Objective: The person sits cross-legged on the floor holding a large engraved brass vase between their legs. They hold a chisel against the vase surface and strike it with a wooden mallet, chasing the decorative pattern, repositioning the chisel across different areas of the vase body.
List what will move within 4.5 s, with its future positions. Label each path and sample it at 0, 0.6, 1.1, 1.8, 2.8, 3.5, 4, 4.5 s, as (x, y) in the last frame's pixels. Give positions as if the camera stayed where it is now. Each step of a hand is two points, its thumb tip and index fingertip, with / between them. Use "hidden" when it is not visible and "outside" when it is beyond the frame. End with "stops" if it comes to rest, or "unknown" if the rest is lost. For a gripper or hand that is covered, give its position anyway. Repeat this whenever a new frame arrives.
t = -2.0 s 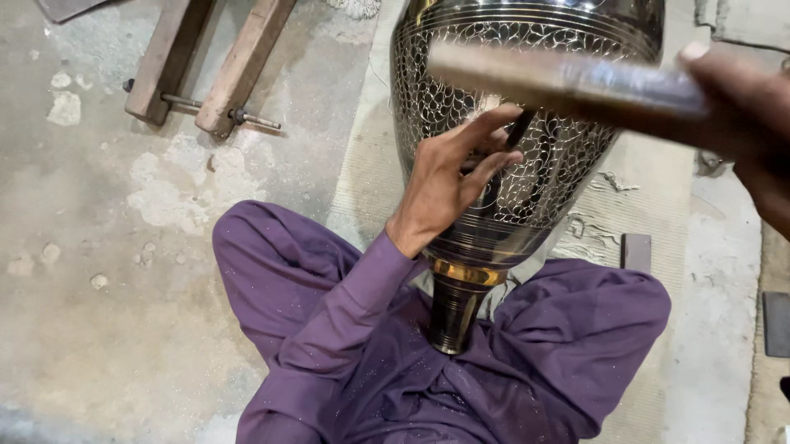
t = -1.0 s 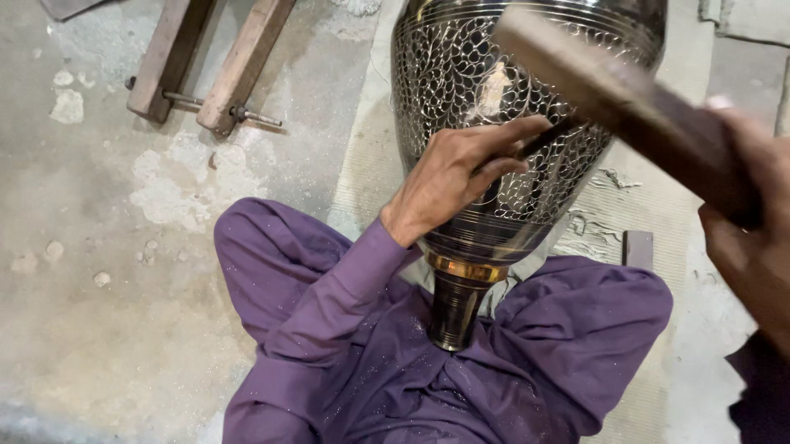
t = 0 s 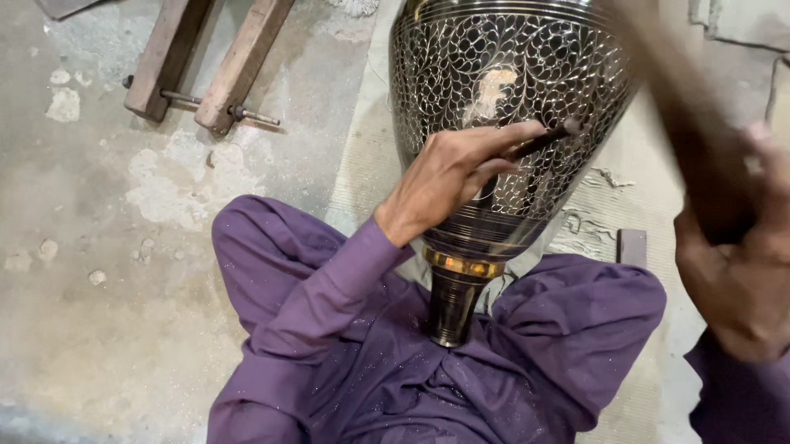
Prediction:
dark metal chisel: (538, 143) (500, 134) (497, 140) (521, 135) (536, 141) (558, 181) (560, 196) (535, 153)
wooden stick mallet: (685, 117) (648, 70) (595, 116) (643, 105) (623, 114) (638, 192) (650, 195) (648, 125)
left hand: (514, 163)/(540, 130) (496, 159)/(495, 122) (502, 159)/(498, 123) (508, 163)/(518, 119) (514, 167)/(534, 125) (520, 185)/(569, 167) (519, 178)/(569, 178) (509, 174)/(533, 138)
right hand: (682, 211)/(710, 148) (694, 135)/(679, 54) (722, 155)/(673, 80) (726, 164)/(704, 95) (702, 194)/(704, 122) (649, 252)/(699, 219) (652, 249)/(691, 219) (692, 207)/(716, 143)

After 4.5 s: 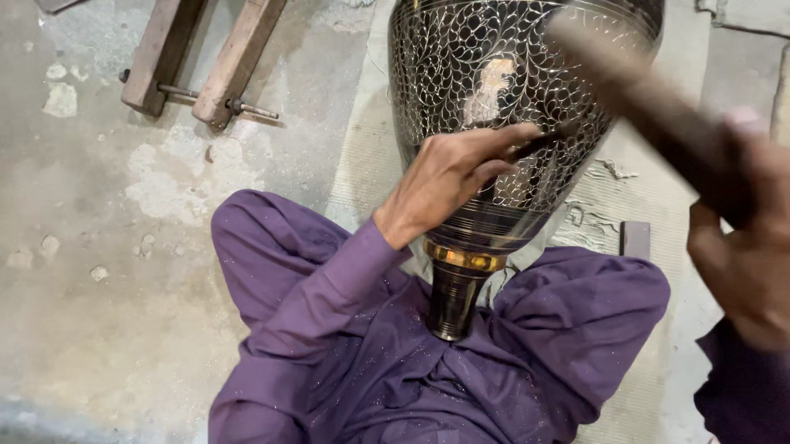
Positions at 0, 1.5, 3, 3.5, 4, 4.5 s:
dark metal chisel: (538, 144) (533, 139) (561, 168) (570, 193) (562, 225) (560, 190)
wooden stick mallet: (654, 113) (669, 94) (739, 264) (688, 277) (617, 251) (677, 211)
left hand: (512, 166)/(536, 129) (514, 166)/(531, 120) (527, 186)/(569, 152) (529, 170)/(583, 172) (526, 195)/(573, 208) (523, 178)/(575, 172)
right hand: (699, 197)/(724, 131) (725, 180)/(719, 113) (664, 251)/(692, 237) (632, 267)/(657, 266) (609, 275)/(644, 274) (626, 259)/(660, 246)

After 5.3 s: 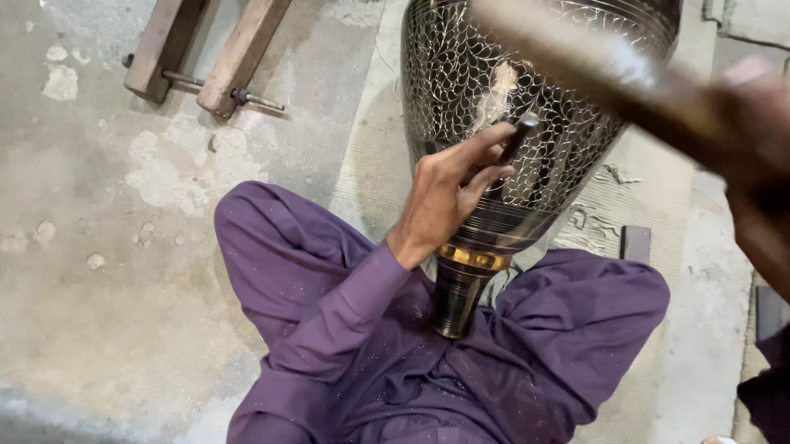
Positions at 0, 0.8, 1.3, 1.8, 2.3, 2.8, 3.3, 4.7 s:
dark metal chisel: (515, 141) (472, 158) (554, 151) (554, 162) (559, 170) (558, 174) (561, 190) hidden
wooden stick mallet: (611, 76) (492, 102) (628, 119) (757, 141) (750, 209) (751, 184) (668, 192) (657, 151)
left hand: (502, 168)/(513, 127) (492, 177)/(474, 145) (523, 176)/(552, 136) (525, 184)/(560, 147) (525, 189)/(563, 156) (524, 193)/(562, 160) (520, 196)/(566, 179) (399, 39)/(431, 47)
right hand: (713, 162)/(705, 94) (654, 135)/(609, 80) (676, 192)/(707, 154) (692, 206)/(708, 171) (688, 204)/(705, 183) (680, 229)/(698, 219) (674, 234)/(700, 224) (601, 219)/(600, 180)

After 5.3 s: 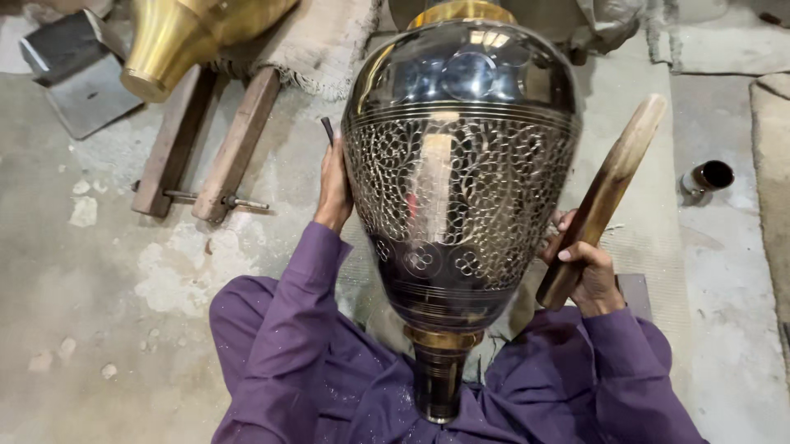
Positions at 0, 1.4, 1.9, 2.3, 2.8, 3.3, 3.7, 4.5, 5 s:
dark metal chisel: (328, 131) (526, 240) (531, 272) (534, 275) (537, 262) (523, 231) (491, 225) (479, 232) (540, 245)
wooden stick mallet: (601, 202) (613, 307) (593, 307) (583, 328) (668, 319) (701, 242) (573, 209) (546, 218) (579, 235)
left hand: (336, 116)/(356, 116) (492, 249)/(538, 224) (505, 256)/(541, 256) (508, 258)/(546, 261) (506, 243)/(545, 241) (484, 239)/(524, 213) (478, 245)/(486, 209) (478, 251)/(478, 217) (504, 255)/(548, 229)
right hand: (560, 250)/(562, 221) (540, 363)/(579, 334) (525, 360)/(553, 343) (520, 361)/(545, 357) (555, 346)/(582, 341) (612, 311)/(637, 294) (652, 278)/(659, 227) (652, 275)/(634, 208) (601, 304)/(622, 254)

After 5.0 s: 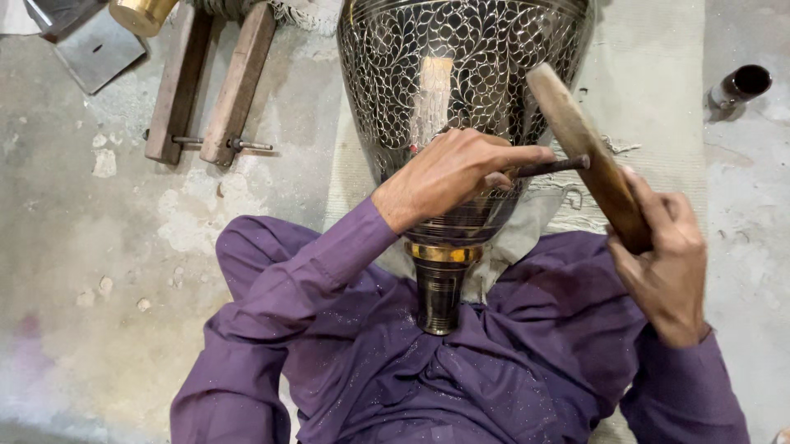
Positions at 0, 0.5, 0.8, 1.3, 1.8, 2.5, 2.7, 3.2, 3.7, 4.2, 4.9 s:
dark metal chisel: (546, 168) (548, 170) (550, 174) (544, 186) (512, 137) (448, 167) (452, 173) (458, 161) (501, 146) (542, 180) (527, 149)
wooden stick mallet: (590, 158) (614, 165) (645, 163) (656, 205) (629, 177) (497, 136) (417, 132) (457, 116) (581, 91) (642, 212) (661, 166)
left hand: (509, 182)/(554, 150) (514, 176)/(557, 147) (510, 171)/(556, 152) (513, 178)/(555, 169) (490, 160)/(515, 129) (464, 176)/(440, 148) (461, 176)/(448, 161) (469, 173)/(454, 146) (487, 168)/(504, 129) (501, 171)/(550, 162) (489, 169)/(519, 133)
right hand: (612, 229)/(635, 174) (625, 225)/(657, 190) (618, 231)/(648, 201) (608, 235)/(634, 221) (589, 249)/(618, 223) (616, 173)/(617, 101) (586, 164)/(531, 101) (592, 155)/(542, 90) (670, 172)/(658, 85) (625, 234)/(667, 193) (654, 193)/(672, 130)

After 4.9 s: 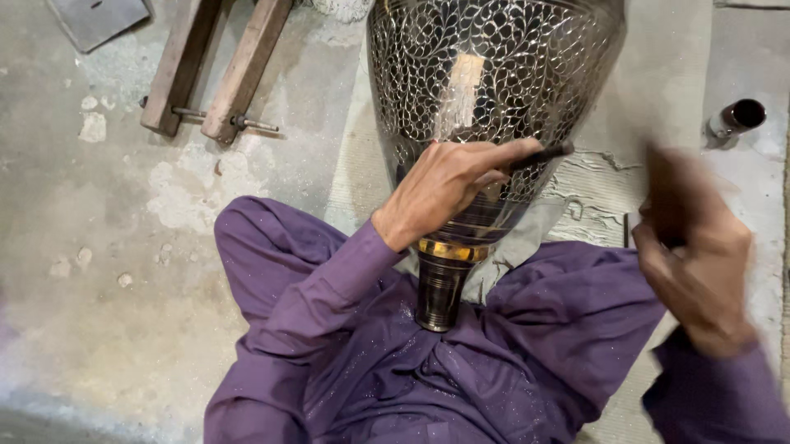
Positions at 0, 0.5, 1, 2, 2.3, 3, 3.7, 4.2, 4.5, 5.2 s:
dark metal chisel: (538, 157) (493, 154) (463, 168) (462, 159) (463, 157) (510, 145) (547, 188) (548, 184) (525, 155) (515, 156)
wooden stick mallet: (667, 185) (644, 122) (496, 120) (517, 83) (467, 103) (656, 101) (712, 212) (709, 233) (728, 197) (580, 143)
left hand: (499, 173)/(534, 140) (484, 173)/(488, 132) (476, 182)/(461, 155) (478, 175)/(457, 141) (478, 173)/(461, 144) (492, 173)/(507, 130) (506, 173)/(554, 172) (500, 169)/(549, 164) (496, 172)/(532, 139) (490, 175)/(516, 136)
right hand: (656, 210)/(682, 151) (671, 186)/(665, 116) (652, 162)/(603, 100) (660, 136)/(622, 72) (634, 136)/(572, 70) (660, 181)/(681, 104) (615, 254)/(657, 222) (613, 255)/(662, 229) (631, 229)/(692, 195) (647, 206)/(669, 146)

